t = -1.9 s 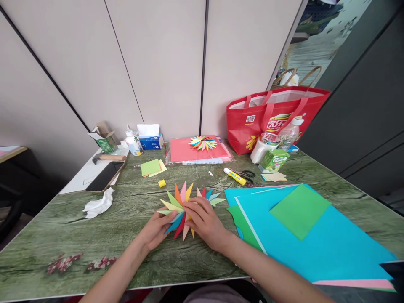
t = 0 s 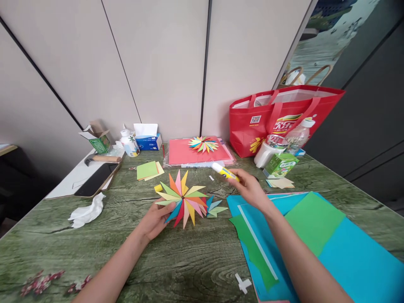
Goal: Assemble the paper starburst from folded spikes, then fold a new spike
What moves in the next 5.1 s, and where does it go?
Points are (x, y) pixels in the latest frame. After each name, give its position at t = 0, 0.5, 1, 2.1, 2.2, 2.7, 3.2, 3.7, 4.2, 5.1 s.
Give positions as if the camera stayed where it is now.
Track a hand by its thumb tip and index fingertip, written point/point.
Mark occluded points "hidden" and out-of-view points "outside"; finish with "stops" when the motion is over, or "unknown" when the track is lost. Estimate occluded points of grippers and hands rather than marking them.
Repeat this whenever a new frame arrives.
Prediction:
large multicolored paper starburst: (183, 199) (183, 199) (183, 203) (181, 208) (181, 208) (181, 207) (182, 206) (179, 204) (183, 211) (183, 211)
yellow and white glue pen: (225, 173) (197, 191) (210, 184) (200, 187) (201, 187) (201, 185) (202, 186) (228, 188) (236, 205) (232, 210)
left hand: (177, 205)/(178, 198) (177, 207)/(178, 198) (176, 209)/(176, 202) (176, 211)/(174, 205) (177, 211)/(174, 205) (177, 211)/(175, 204) (177, 211)/(175, 205) (173, 207)/(174, 203) (161, 207)/(155, 213) (211, 217)/(218, 220)
right hand: (230, 179)/(226, 172) (212, 196)/(199, 186) (216, 184)/(207, 178) (205, 185)/(197, 184) (203, 184)/(198, 185) (202, 177)/(204, 185) (202, 182)/(202, 184) (230, 181)/(228, 186) (239, 198)/(234, 202) (235, 209)/(231, 209)

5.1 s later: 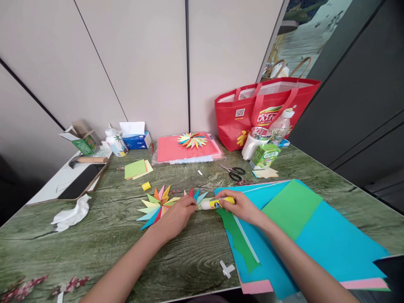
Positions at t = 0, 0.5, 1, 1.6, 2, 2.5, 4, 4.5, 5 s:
small fan of folded paper spikes: (197, 199) (196, 198) (196, 199) (198, 199) (202, 192) (197, 192) (190, 204) (183, 201) (174, 190)
yellow and white glue pen: (217, 203) (213, 204) (216, 203) (218, 198) (215, 186) (217, 180) (207, 189) (211, 173) (217, 169)
left hand: (196, 211)/(203, 214) (197, 209)/(202, 216) (196, 210)/(199, 218) (197, 210)/(200, 212) (195, 204)/(200, 198) (192, 189)/(191, 188) (187, 198)/(183, 197) (177, 195)/(177, 192) (168, 207)/(179, 201)
right hand: (219, 202)/(216, 202) (215, 204)/(211, 203) (216, 202)/(212, 202) (224, 193)/(220, 198) (220, 184)/(217, 188) (224, 176)/(218, 182) (207, 190)/(206, 185) (216, 177)/(218, 175) (196, 196)/(186, 189)

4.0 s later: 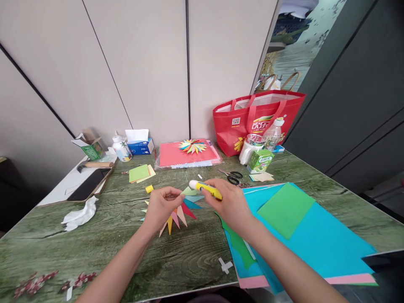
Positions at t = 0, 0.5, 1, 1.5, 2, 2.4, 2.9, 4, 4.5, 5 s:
large multicolored paper starburst: (172, 215) (172, 215) (172, 215) (172, 215) (172, 215) (172, 215) (155, 200) (157, 199) (155, 200) (155, 202)
small fan of folded paper spikes: (191, 198) (187, 197) (180, 189) (192, 203) (185, 194) (175, 208) (176, 207) (178, 183) (175, 191) (176, 196)
yellow and white glue pen: (206, 189) (211, 176) (216, 173) stops
left hand: (188, 196)/(185, 196) (180, 193)/(179, 191) (172, 205)/(181, 198) (180, 221)/(190, 216) (146, 204)/(142, 198) (136, 209)/(137, 206) (151, 202)/(153, 202) (163, 204)/(163, 201) stops
right hand: (206, 189)/(205, 185) (215, 180)/(217, 178) (197, 193)/(187, 189) (192, 205)/(188, 197) (183, 194)/(180, 191) (176, 213)/(171, 208) (178, 211)/(173, 206) (177, 182)/(177, 180) (173, 193)/(174, 189) (174, 198)/(173, 195)

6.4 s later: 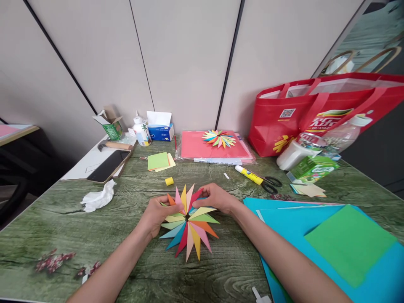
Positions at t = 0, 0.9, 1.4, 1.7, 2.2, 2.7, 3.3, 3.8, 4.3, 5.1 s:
large multicolored paper starburst: (187, 220) (187, 220) (190, 220) (191, 220) (191, 224) (205, 222) (210, 229) (204, 237) (207, 229) (209, 252)
small fan of folded paper spikes: (197, 203) (197, 203) (200, 202) (201, 202) (198, 203) (204, 202) (208, 208) (202, 212) (203, 208) (202, 223)
left hand: (186, 206)/(181, 203) (186, 206)/(180, 204) (190, 206)/(183, 203) (191, 209)/(183, 205) (184, 206)/(180, 206) (193, 211)/(191, 212) (197, 219)/(196, 212) (201, 225)/(198, 217) (202, 218)/(200, 217) (207, 241)/(201, 232)
right hand: (194, 207)/(192, 202) (192, 210)/(191, 204) (188, 211)/(191, 202) (190, 214)/(193, 202) (194, 212)/(190, 195) (204, 210)/(193, 196) (219, 223)/(195, 199) (214, 229)/(189, 198) (216, 216)/(212, 191) (213, 234)/(212, 211)

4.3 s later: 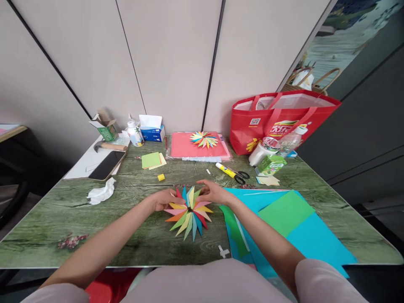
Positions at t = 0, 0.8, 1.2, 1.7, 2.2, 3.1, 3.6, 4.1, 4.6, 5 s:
large multicolored paper starburst: (190, 211) (190, 224) (191, 226) (193, 228) (194, 227) (194, 228) (195, 228) (196, 228) (197, 229) (195, 222)
small fan of folded paper spikes: (188, 197) (187, 207) (187, 210) (187, 211) (187, 211) (188, 211) (189, 211) (190, 211) (191, 212) (190, 205)
left hand: (186, 204)/(186, 204) (189, 218)/(186, 214) (189, 219)/(183, 217) (191, 220)/(186, 220) (190, 221)/(187, 220) (191, 221)/(188, 221) (193, 219)/(190, 220) (196, 220)/(192, 219) (197, 222)/(192, 221) (194, 211)/(187, 209)
right hand: (197, 202)/(196, 184) (194, 214)/(195, 199) (197, 216)/(198, 202) (194, 215)/(199, 215) (198, 213)/(204, 214) (200, 213)/(203, 211) (200, 214)/(201, 206) (199, 214)/(201, 207) (201, 223)/(200, 208) (201, 219)/(201, 201)

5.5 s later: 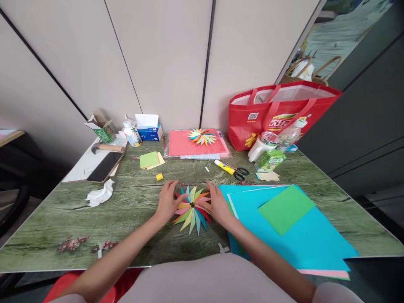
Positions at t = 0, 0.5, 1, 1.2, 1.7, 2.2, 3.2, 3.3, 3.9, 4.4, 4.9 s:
left hand: (186, 196)/(181, 185) (191, 213)/(192, 195) (190, 208)/(196, 197) stops
right hand: (198, 203)/(205, 183) (200, 210)/(196, 200) (196, 204)/(193, 197) (195, 205)/(195, 185) (195, 208)/(194, 187) (195, 198)/(195, 189) (197, 185)/(195, 186) stops

